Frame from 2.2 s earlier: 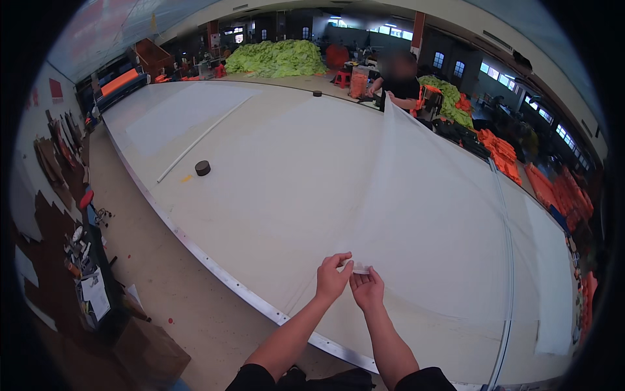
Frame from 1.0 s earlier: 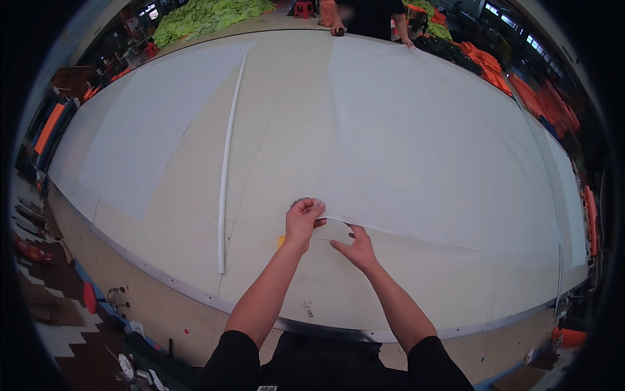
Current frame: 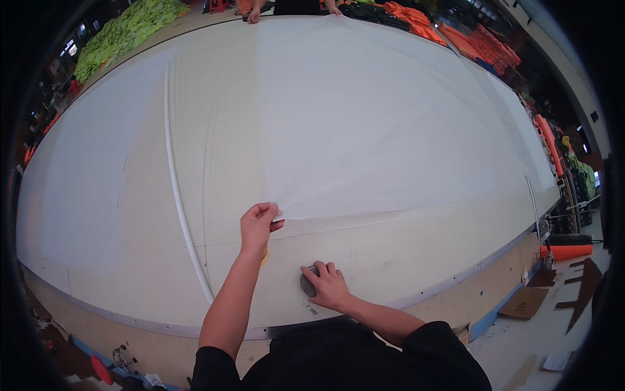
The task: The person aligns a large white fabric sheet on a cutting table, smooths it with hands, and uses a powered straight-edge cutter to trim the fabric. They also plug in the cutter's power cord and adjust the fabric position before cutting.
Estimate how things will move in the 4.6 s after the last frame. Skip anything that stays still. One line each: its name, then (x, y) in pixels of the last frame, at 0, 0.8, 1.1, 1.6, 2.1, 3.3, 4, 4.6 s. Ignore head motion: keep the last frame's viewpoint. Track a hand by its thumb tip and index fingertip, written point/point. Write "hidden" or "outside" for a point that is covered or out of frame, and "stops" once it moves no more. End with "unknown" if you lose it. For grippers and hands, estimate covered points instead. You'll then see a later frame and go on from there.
large white fabric sheet: (376, 122) (361, 127) (357, 134) (359, 136) (362, 144) (358, 141) (370, 133) (384, 121)
round dark metal weight: (311, 281) (313, 283) (313, 283) (313, 283) (313, 283) (320, 278) (280, 211) (287, 209)
left hand: (273, 205)/(275, 207) (252, 225)/(251, 227) (251, 231)/(248, 233) (254, 231)/(249, 235) (251, 235)/(246, 239) (326, 291)/(318, 263) (284, 229)/(266, 199) (310, 223)/(299, 196)
right hand: (315, 295)/(304, 268) (447, 197)/(448, 202) (441, 201)/(441, 205) stops

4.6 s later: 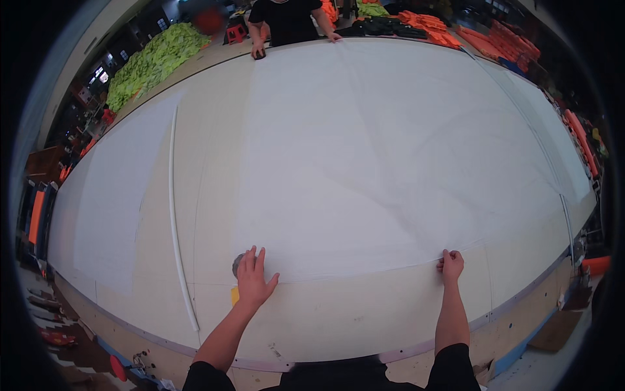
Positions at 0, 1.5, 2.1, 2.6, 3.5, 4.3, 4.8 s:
large white fabric sheet: (376, 156) (532, 154) (535, 149) (528, 160) (533, 170) (542, 169) (526, 151)
round dark metal weight: (242, 266) (260, 268) stops
left hand: (276, 276)/(262, 251) (537, 270)/(537, 254) (553, 205)/(548, 211) (549, 205)/(546, 207) (554, 217)/(552, 219) (558, 222)/(554, 210) (557, 225)/(553, 214)
right hand: (445, 249)/(446, 253) (569, 219)/(566, 221) (570, 188)/(568, 186) (571, 191)/(571, 192) (570, 194)/(571, 191) (569, 200)/(571, 195) (547, 154)/(545, 150)

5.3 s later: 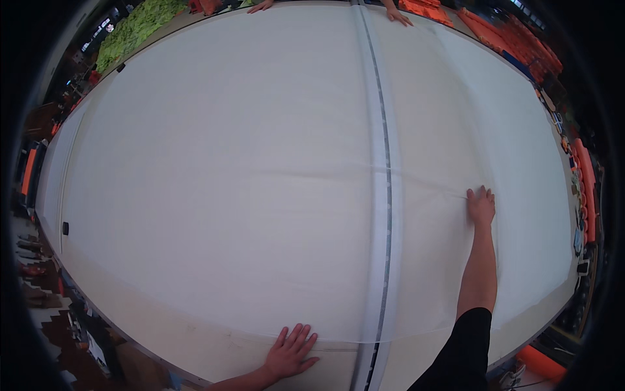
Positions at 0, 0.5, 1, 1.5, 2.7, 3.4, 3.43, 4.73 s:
large white fabric sheet: (264, 171) (270, 224) (224, 183) (187, 189) (222, 197) (206, 187) (207, 187) (234, 155)
left hand: (317, 358)/(314, 335) (317, 357)/(315, 334) (302, 354)/(296, 333) (265, 341)/(257, 322) (347, 338)/(346, 319) (345, 339)/(345, 322) (345, 339)/(345, 323) (371, 215)/(363, 186)
right hand: (471, 189)/(482, 183) (449, 235)/(460, 220) (439, 281)/(450, 268) (372, 342)/(387, 331) outside outside outside outside

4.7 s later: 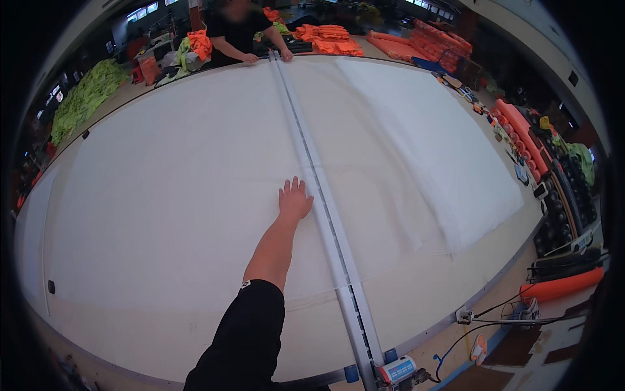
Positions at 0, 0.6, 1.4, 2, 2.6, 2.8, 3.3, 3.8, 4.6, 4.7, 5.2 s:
large white fabric sheet: (205, 186) (210, 185) (208, 182) (225, 206) (188, 198) stops
powered fabric cutter with black handle: (398, 373) (400, 369) (397, 374) (395, 374) (395, 369) (394, 368) (370, 253) (273, 66) (299, 99) (307, 121) (378, 312)
black cutter power cord: (478, 329) (478, 329) (478, 329) (478, 329) (478, 329) (478, 329) (448, 322) (471, 241) (471, 111) (486, 162) (476, 374)
left hand: (311, 199)/(301, 182) (329, 197)/(319, 178) (345, 244)/(340, 220) (398, 296)/(396, 274) (313, 310)/(301, 290) (307, 316)/(294, 295) (312, 320)/(300, 301) (310, 318)/(300, 299) (306, 316)/(296, 297) (306, 316)/(296, 297) (308, 310)/(300, 289)
right hand: outside outside outside outside outside outside (378, 295)/(375, 308) (335, 292)/(340, 279) (499, 338)/(508, 337) (487, 360)/(495, 360) (380, 368)/(377, 370)

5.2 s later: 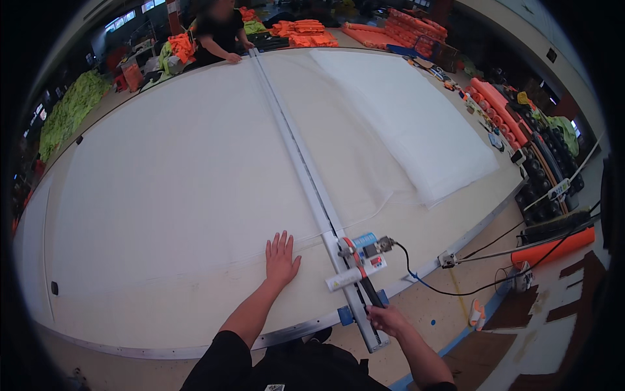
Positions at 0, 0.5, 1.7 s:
powered fabric cutter with black handle: (362, 254) (387, 312) (392, 318)
black cutter power cord: (464, 294) (476, 262) (476, 262)
left hand: (298, 257)/(290, 236) (317, 241)/(312, 226) (352, 211)/(353, 210)
right hand: (372, 307)/(371, 312) (382, 353)/(390, 357) (388, 359)/(398, 367)

